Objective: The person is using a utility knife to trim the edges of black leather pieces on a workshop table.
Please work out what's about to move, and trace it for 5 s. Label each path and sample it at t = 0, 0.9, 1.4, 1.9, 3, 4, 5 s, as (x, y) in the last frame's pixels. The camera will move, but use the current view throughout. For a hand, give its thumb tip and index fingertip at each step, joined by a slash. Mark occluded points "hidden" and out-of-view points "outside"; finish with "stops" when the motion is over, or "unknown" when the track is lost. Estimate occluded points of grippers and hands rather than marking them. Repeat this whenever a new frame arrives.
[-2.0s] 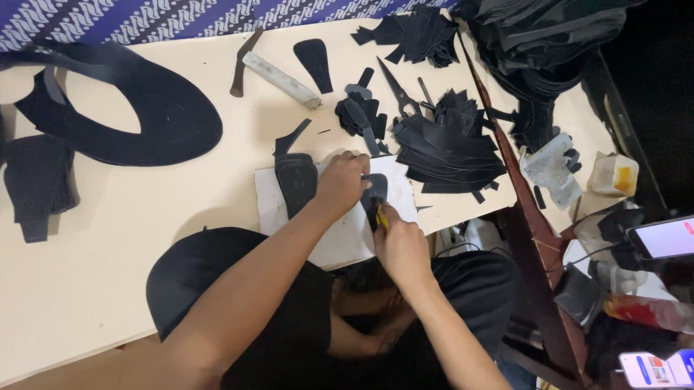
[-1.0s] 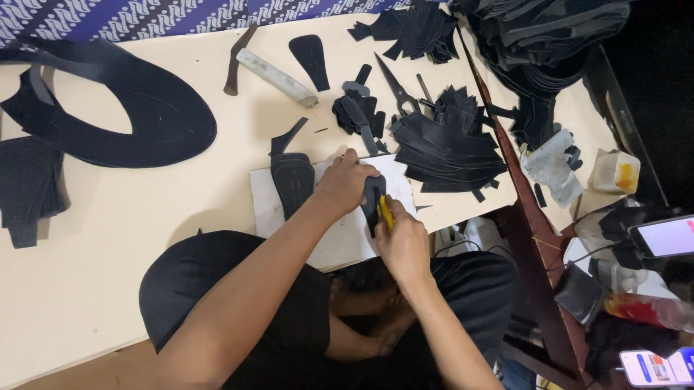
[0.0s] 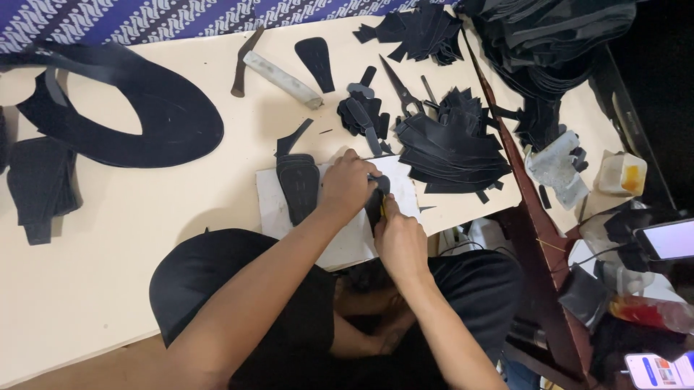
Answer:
yellow utility knife: (384, 210) (384, 219) (424, 226) (434, 211) (437, 214) (402, 237) (390, 231)
black tapered leather piece: (376, 197) (378, 201) (389, 190) (411, 190) (403, 200) (379, 203) (380, 202)
left hand: (374, 182)/(376, 176) (374, 182)/(377, 175) (384, 173)/(380, 168) (414, 189)/(405, 186) (405, 197)/(402, 190) (371, 215)/(380, 192) (371, 214)/(380, 190)
right hand: (386, 224)/(391, 199) (386, 235)/(393, 210) (429, 217)/(424, 212) (418, 187)/(422, 197) (416, 195)/(419, 199) (397, 247)/(399, 217) (391, 244)/(387, 218)

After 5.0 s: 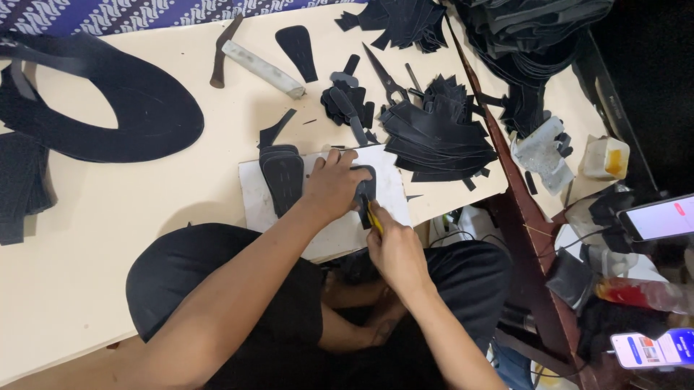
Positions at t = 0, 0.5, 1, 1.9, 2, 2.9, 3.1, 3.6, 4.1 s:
left hand: (357, 205)/(365, 180) (360, 189)/(364, 179) (361, 189)/(365, 180) (357, 201)/(366, 179) (357, 203)/(368, 178) (356, 202)/(367, 179) (356, 203)/(366, 179) (366, 188)/(364, 178) (365, 187)/(364, 178)

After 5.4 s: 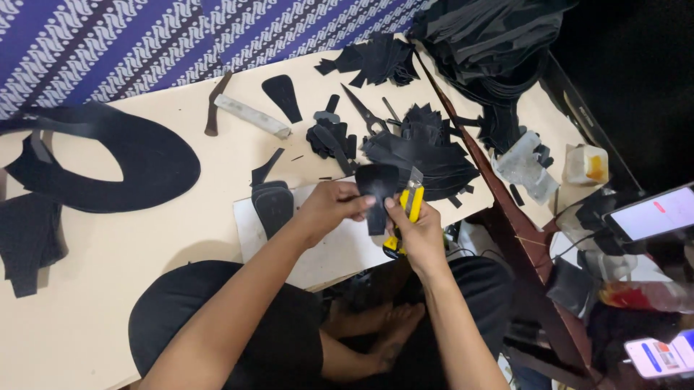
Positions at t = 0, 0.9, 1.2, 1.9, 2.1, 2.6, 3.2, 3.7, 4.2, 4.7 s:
yellow utility knife: (404, 213) (408, 221) (407, 221) (404, 211) (406, 211) (387, 246) (377, 251) stops
black tapered leather piece: (376, 193) (379, 200) (377, 205) (377, 188) (372, 192) (357, 212) stops
left hand: (372, 202)/(367, 202) (378, 209)/(379, 209) (374, 223)/(369, 214) (372, 199)/(371, 199) (370, 202)/(367, 202) (348, 213)/(333, 188) (354, 227)/(358, 211) stops
right hand: (388, 197)/(390, 208) (385, 209)/(388, 213) (386, 218)/(392, 222) (386, 197)/(390, 199) (383, 198)/(387, 200) (380, 258)/(384, 233) (377, 263)/(372, 240) stops

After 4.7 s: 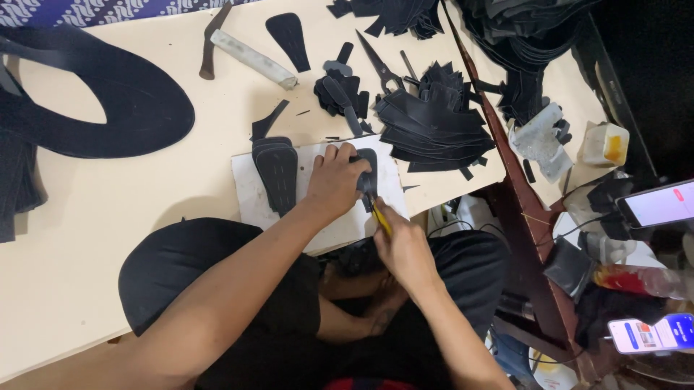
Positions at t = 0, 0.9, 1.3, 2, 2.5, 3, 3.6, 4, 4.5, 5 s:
yellow utility knife: (382, 221) (374, 221) (376, 226) (381, 228) (385, 220) (384, 221) (381, 221) (380, 225) (387, 224) (418, 198)
black tapered leather piece: (367, 177) (367, 178) (367, 178) (366, 178) (367, 178) (366, 178) (368, 178) (368, 177) (367, 178) (387, 161)
left hand: (359, 191)/(366, 173) (366, 187)/(364, 174) (365, 187)/(364, 175) (363, 202)/(365, 176) (361, 203)/(365, 175) (361, 201)/(365, 175) (369, 188)/(365, 173) (369, 187)/(365, 173) (371, 186)/(347, 146) (397, 173)/(377, 136)
right hand: (381, 230)/(376, 205) (378, 234)/(376, 206) (381, 240)/(377, 211) (380, 239)/(378, 212) (383, 230)/(380, 202) (382, 232)/(380, 204) (384, 234)/(381, 205) (384, 240)/(382, 208) (387, 238)/(386, 209) (397, 187)/(399, 184)

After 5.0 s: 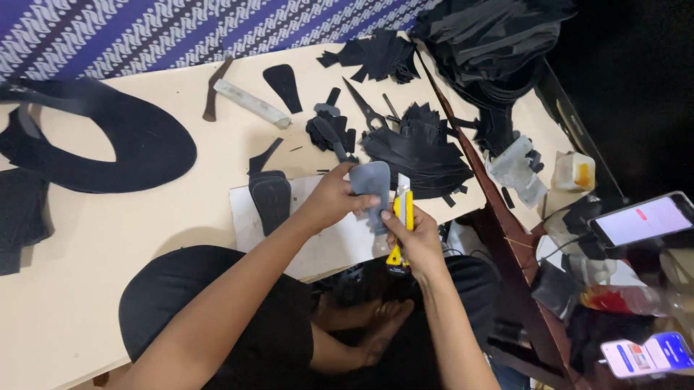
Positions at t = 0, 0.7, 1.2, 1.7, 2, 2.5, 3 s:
yellow utility knife: (402, 224) (403, 214) (402, 211) (402, 211) (395, 209) (392, 218) (392, 246)
black tapered leather piece: (372, 192) (371, 178) (377, 177) (377, 196) (372, 199) (295, 101) (282, 105)
left hand: (382, 202)/(362, 170) (370, 198)/(367, 206) (375, 201)/(377, 215) (375, 201)/(368, 204) (367, 185)/(360, 191) (284, 88)/(267, 88) (270, 207)/(265, 182)
right hand: (383, 215)/(385, 213) (394, 194)/(389, 194) (385, 200)/(388, 195) (385, 196)/(387, 200) (384, 196)/(382, 198) (382, 196)/(375, 199) (388, 243)/(391, 220)

